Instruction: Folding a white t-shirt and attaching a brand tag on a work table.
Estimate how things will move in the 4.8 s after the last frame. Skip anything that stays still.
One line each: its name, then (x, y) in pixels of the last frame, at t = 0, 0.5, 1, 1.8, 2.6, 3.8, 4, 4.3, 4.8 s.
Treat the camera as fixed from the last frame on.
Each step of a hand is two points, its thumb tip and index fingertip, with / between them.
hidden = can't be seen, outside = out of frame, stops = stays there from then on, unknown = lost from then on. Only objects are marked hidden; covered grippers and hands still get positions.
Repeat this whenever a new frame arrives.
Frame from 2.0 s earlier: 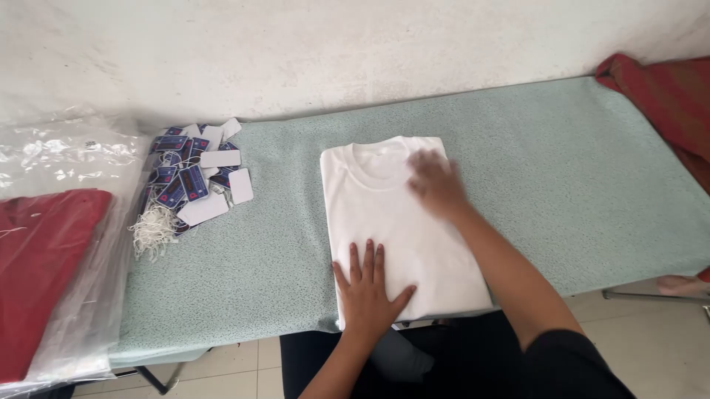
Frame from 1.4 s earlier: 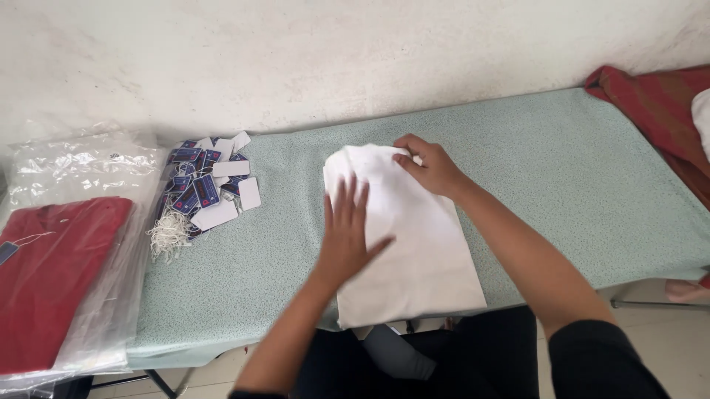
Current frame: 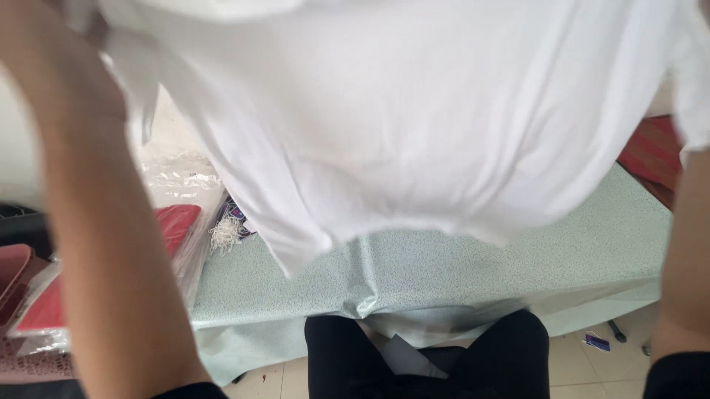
white t-shirt: (405, 116) (409, 250) (407, 243) (404, 240) (407, 239) (404, 245) (404, 241) (403, 240) (405, 235)
left hand: outside (337, 179)/(306, 162) (353, 209)/(338, 201) (345, 196)/(329, 191) (348, 195)/(331, 189) (340, 182)/(325, 178) (341, 180)/(325, 176) (342, 175)/(324, 173) (342, 171)/(323, 175)

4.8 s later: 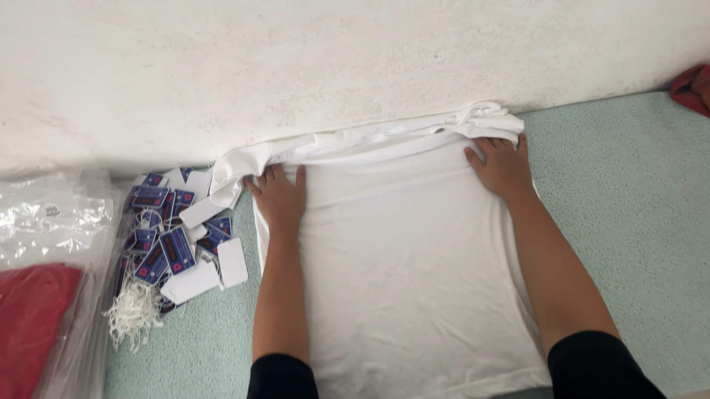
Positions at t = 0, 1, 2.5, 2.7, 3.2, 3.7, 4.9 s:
white t-shirt: (399, 249) (399, 260) (393, 271) stops
left hand: (303, 165)/(277, 166) (306, 298)/(286, 271) (299, 385)/(269, 352) (314, 357)/(283, 321) (296, 303)/(272, 279) (303, 323)/(273, 297) (382, 276)/(384, 265)
right hand: (464, 148)/(470, 136) (507, 252)/(510, 228) (545, 327)/(570, 298) (513, 283)/(530, 250) (511, 238)/(517, 214) (376, 307)/(369, 278) (403, 279)/(403, 275)

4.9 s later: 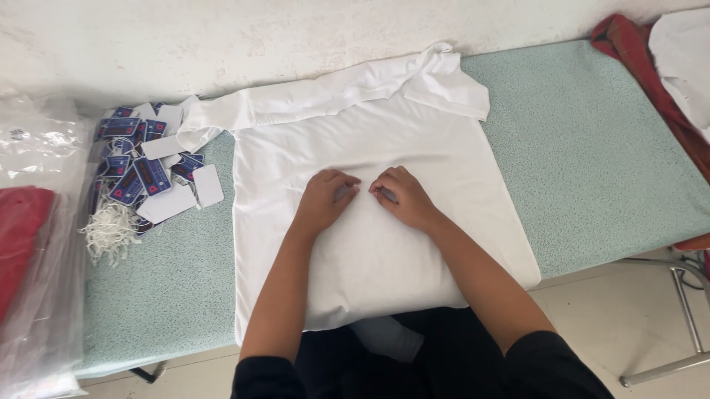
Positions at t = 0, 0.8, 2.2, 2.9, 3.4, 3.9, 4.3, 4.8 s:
left hand: (356, 191)/(358, 184) (361, 194)/(358, 192) (354, 203)/(352, 195) (347, 187)/(346, 190) stops
right hand: (375, 195)/(375, 192) (380, 190)/(375, 179) (365, 202)/(367, 195) (403, 173)/(401, 169) (410, 172)/(407, 170) (415, 159)/(415, 157) (413, 164)/(409, 152) (403, 171)/(410, 164)

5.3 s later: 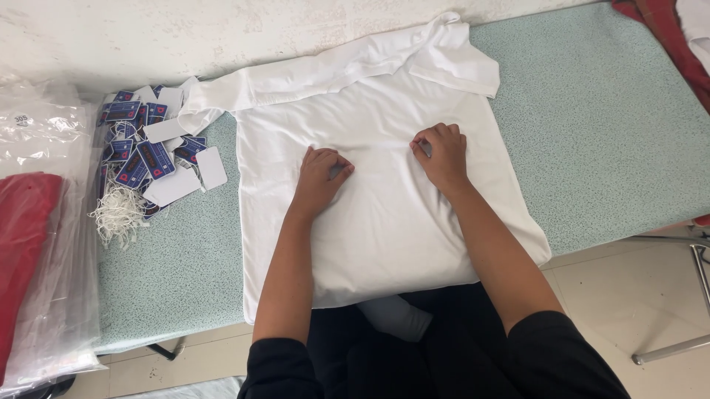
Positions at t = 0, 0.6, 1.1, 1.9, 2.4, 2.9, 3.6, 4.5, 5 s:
right hand: (415, 146)/(418, 143) (413, 146)/(416, 145) (421, 135)/(425, 138) (417, 142)/(421, 141) (410, 148)/(413, 147) (411, 150)/(413, 149) (409, 147)/(409, 142) (414, 137)/(413, 135) (416, 140)/(428, 120)

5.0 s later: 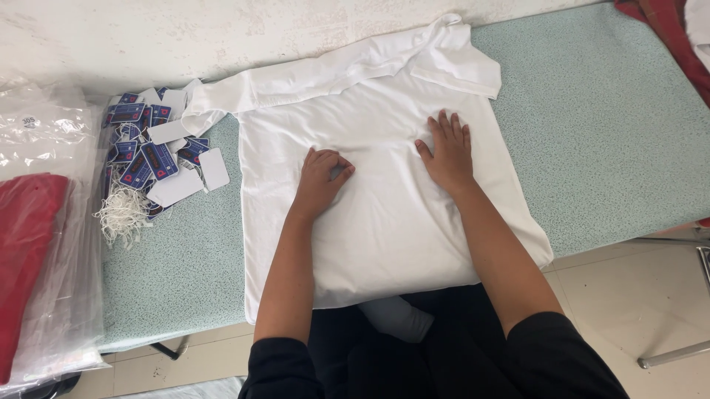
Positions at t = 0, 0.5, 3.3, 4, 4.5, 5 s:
white t-shirt: (377, 168) (377, 168) (474, 153) (367, 199) stops
left hand: (354, 169)/(349, 169) (354, 168)/(350, 168) (132, 340)/(169, 310) (279, 241)/(252, 217) (277, 235)/(253, 211) (274, 237)/(251, 209)
right hand: (418, 141)/(430, 121) (416, 143)/(426, 122) outside (494, 181)/(503, 159) (506, 183)/(519, 156) (469, 168)/(480, 134)

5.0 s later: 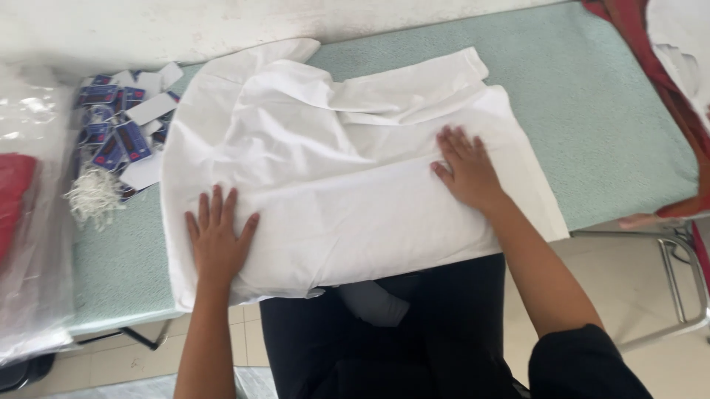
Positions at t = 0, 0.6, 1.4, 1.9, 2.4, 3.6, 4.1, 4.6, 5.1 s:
white t-shirt: (349, 180) (358, 174) (356, 171) (355, 167) (355, 167) (355, 171) (364, 189) (363, 172) (361, 174)
left hand: (255, 216)/(233, 189) (257, 215)/(235, 187) (260, 209)/(226, 179) (261, 183)/(233, 155) (262, 179)/(235, 157) (248, 303)/(219, 297) (233, 376)/(241, 339) (161, 280)/(185, 268) (195, 274)/(178, 273)
right hand: (446, 154)/(457, 122) (475, 148)/(492, 124) (476, 149)/(493, 125) (486, 136)/(484, 123) (376, 232)/(375, 232) (538, 255)/(536, 220) (601, 255)/(590, 250) (593, 198)/(589, 183) (526, 196)/(546, 171)

